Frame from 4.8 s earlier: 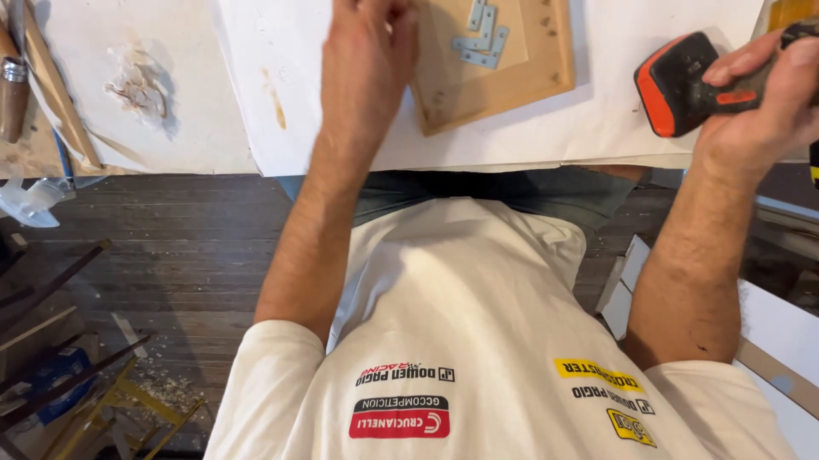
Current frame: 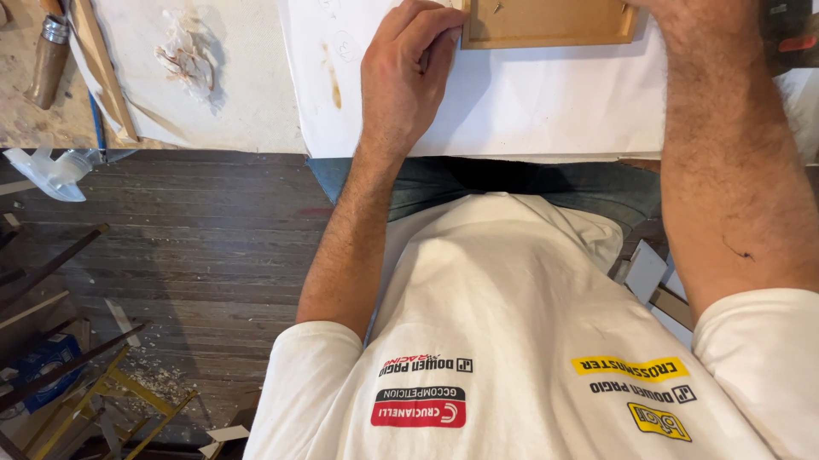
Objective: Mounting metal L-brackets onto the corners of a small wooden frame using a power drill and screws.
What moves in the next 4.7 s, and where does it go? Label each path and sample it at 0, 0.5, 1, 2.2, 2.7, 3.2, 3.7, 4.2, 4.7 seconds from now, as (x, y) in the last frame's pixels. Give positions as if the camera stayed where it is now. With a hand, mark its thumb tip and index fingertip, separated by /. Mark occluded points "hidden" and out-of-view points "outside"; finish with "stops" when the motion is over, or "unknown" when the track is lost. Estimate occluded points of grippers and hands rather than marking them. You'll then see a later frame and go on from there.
metal L-bracket: hidden hidden (468, 38) (465, 31) (471, 19) (480, 11) (476, 15) (475, 18) (473, 21)
left hand: (449, 29)/(461, 21) (446, 25)/(457, 17) (464, 50)/(459, 11) (472, 52)/outside (470, 44)/outside (476, 34)/outside (473, 36)/outside (470, 40)/outside (465, 40)/outside

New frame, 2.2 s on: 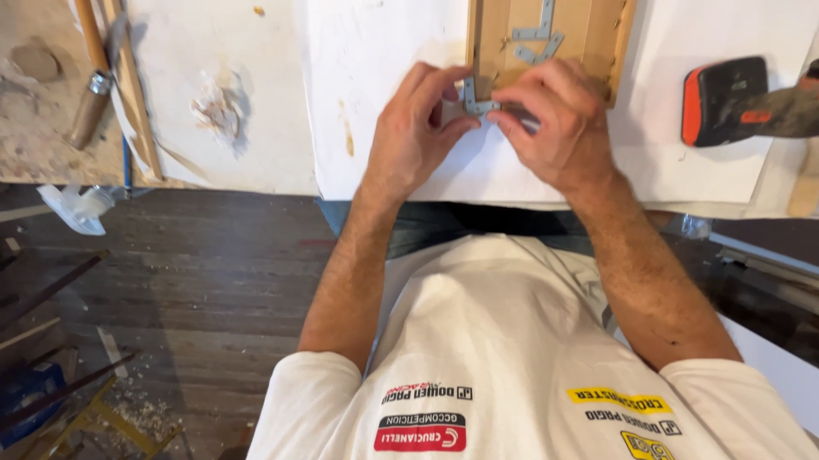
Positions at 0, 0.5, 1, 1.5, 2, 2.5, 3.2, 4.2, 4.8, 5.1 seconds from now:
orange and black cordless drill: (773, 112) (773, 112) (773, 112) (773, 112) (773, 112) (773, 112) (773, 112) (629, 96) (609, 100) (601, 90)
metal L-bracket: (473, 103) (479, 96) (486, 91) (483, 94) stops
metal L-bracket: (541, 31) (541, 31) (541, 31) (541, 31) (541, 31) (548, 21) outside hidden hidden hidden
metal L-bracket: (541, 56) (541, 56) (541, 56) (541, 56) (541, 56) (538, 57) outside stops
left hand: (479, 120)/(469, 71) (478, 113)/(471, 73) (483, 106)/(481, 66) (481, 108)/(478, 68) (478, 111)/(477, 72) (473, 110)/(473, 69) (472, 111)/(472, 71) (476, 111)/(474, 68) (466, 101)/(464, 71) (466, 98)/(461, 71)
right hand: (483, 116)/(501, 96) (497, 101)/(503, 92) (505, 95)/(511, 88) (502, 96)/(510, 89) (500, 97)/(508, 92) (528, 66)/(537, 28) (662, 115)/(639, 141) (615, 95)/(581, 110) (589, 109)/(560, 116) (575, 99)/(565, 123)

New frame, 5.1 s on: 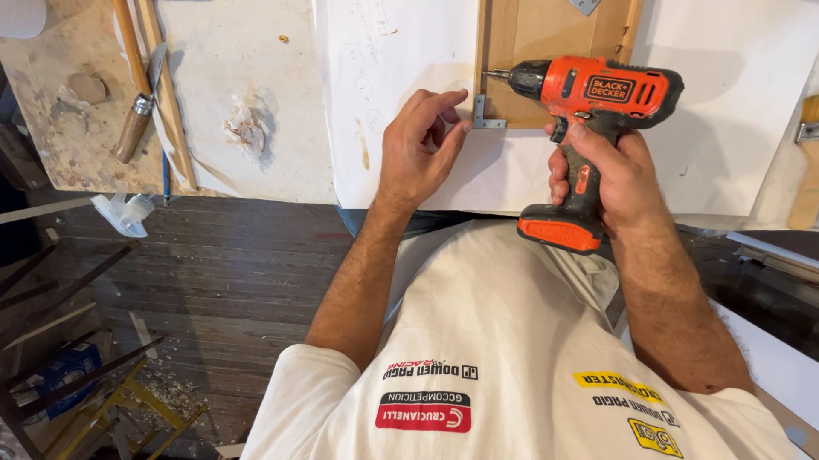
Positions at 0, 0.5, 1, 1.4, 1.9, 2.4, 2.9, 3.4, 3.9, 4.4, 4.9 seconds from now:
orange and black cordless drill: (592, 118) (630, 166) (639, 187) (609, 216) (612, 211) (615, 162) (636, 165) (644, 172) (647, 174) (647, 170) (595, 150)
small brass screw: hidden (502, 107) (507, 126) (499, 165) (483, 165) (500, 109) (521, 99) (531, 104) (536, 105) (535, 103) (486, 99)
left hand: (469, 121)/(465, 96) (499, 115)/(497, 100) (500, 127)/(504, 123) (486, 159)/(491, 159) (482, 164)/(482, 150) (474, 133)/(477, 107) (478, 119)/(475, 108) (479, 116)/(477, 106) (480, 117)/(478, 107) (477, 127)/(476, 104) (455, 143)/(473, 100)
right hand: (568, 127)/(559, 147) (608, 182)/(579, 170) (615, 205)/(592, 178) (578, 244)/(586, 231) (583, 242)/(584, 228) (586, 180)/(615, 174) (600, 179)/(610, 177) (607, 184)/(618, 186) (610, 186)/(623, 178) (608, 186)/(623, 170) (565, 172)/(598, 165)

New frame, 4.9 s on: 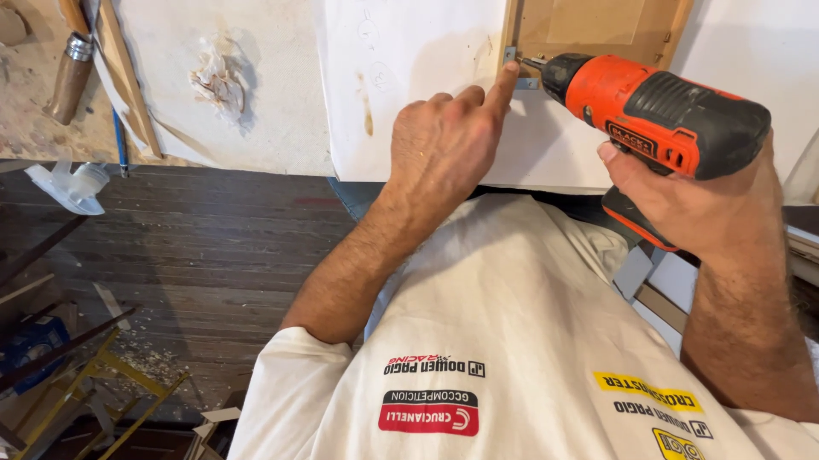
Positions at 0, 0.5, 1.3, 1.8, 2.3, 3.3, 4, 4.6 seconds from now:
orange and black cordless drill: (653, 125) (639, 120) (634, 115) (630, 115) (631, 116) (623, 69) (614, 73) (755, 122)
left hand: (480, 111)/(506, 59) (472, 112)/(508, 62) (471, 117)/(508, 62) (469, 117)/(508, 61) (468, 117)/(509, 62) (470, 119)/(506, 68) (467, 118)/(510, 67) (529, 88)/(527, 67)
right hand: (610, 149)/(650, 142) (606, 145)/(651, 151) (604, 142)/(646, 138) (601, 143)/(643, 134) (599, 143)/(639, 135) (595, 98)/(617, 71) (591, 94)/(639, 87) (721, 142)/(713, 120)

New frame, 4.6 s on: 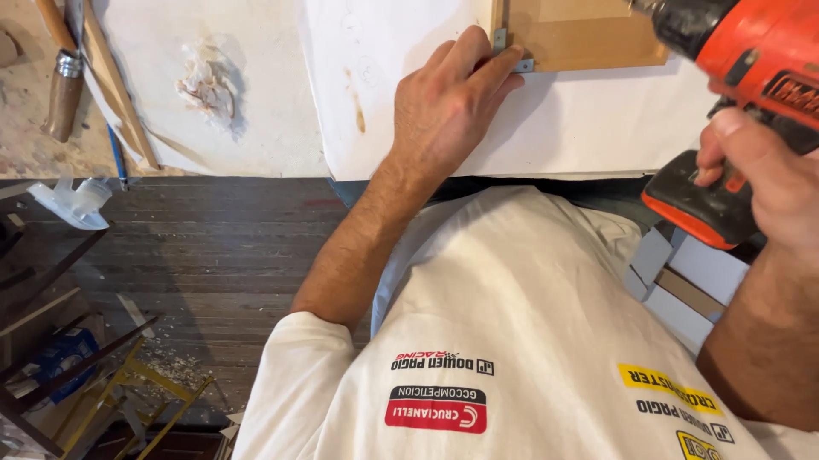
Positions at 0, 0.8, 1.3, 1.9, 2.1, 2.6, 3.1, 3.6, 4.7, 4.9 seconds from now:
orange and black cordless drill: (761, 89) (753, 99) (743, 99) (747, 111) (749, 114) (750, 125) (702, 157) (687, 166) (664, 190) (641, 194)
left hand: (516, 71)/(511, 49) (496, 76)/(474, 25) (501, 88)/(488, 43) (508, 93)/(490, 49) (516, 72)/(505, 42) (524, 52)/(520, 45) (576, 91)/(585, 45) (560, 99)/(561, 88) (524, 128)/(514, 122) (503, 142)/(507, 139)
right hand: (724, 114)/(716, 91) (722, 119)/(712, 95) (712, 123)/(702, 101) (712, 134)/(706, 112) (717, 135)/(711, 115) (714, 145)/(706, 153) (662, 169)/(659, 184) (642, 180)/(646, 193) (618, 202)/(624, 204) (614, 207)/(606, 201)

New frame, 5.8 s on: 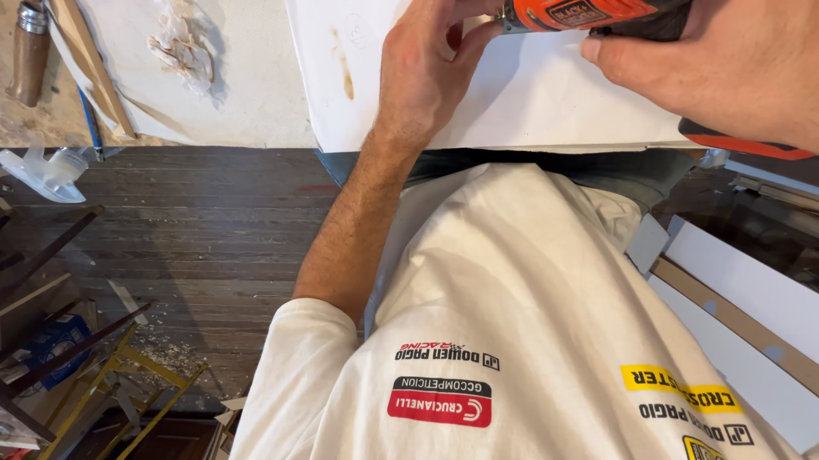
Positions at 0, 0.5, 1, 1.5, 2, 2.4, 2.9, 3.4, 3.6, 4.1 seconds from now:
orange and black cordless drill: (614, 18) (611, 22) (615, 22) (608, 19) (605, 20) (599, 22) (694, 58) (703, 108) (715, 113) (722, 122)
left hand: (494, 28)/(487, 3) (493, 26)/(486, 9) (494, 25)/(486, 10) (497, 25)/(470, 26) (499, 35)/(461, 22) (501, 36)/(463, 18) (511, 36)/outside (553, 42)/(553, 37) (534, 38)/(533, 24) (537, 53)/(540, 35)
right hand: (598, 42)/(615, 6) (597, 43)/(605, 18) (599, 43)/(616, 24) (599, 49)/(652, 46) (589, 44)/(645, 53) (586, 44)/(648, 47) (644, 87)/(651, 102) (651, 127)/(657, 158) (662, 132)/(663, 151) (670, 137)/(667, 153)

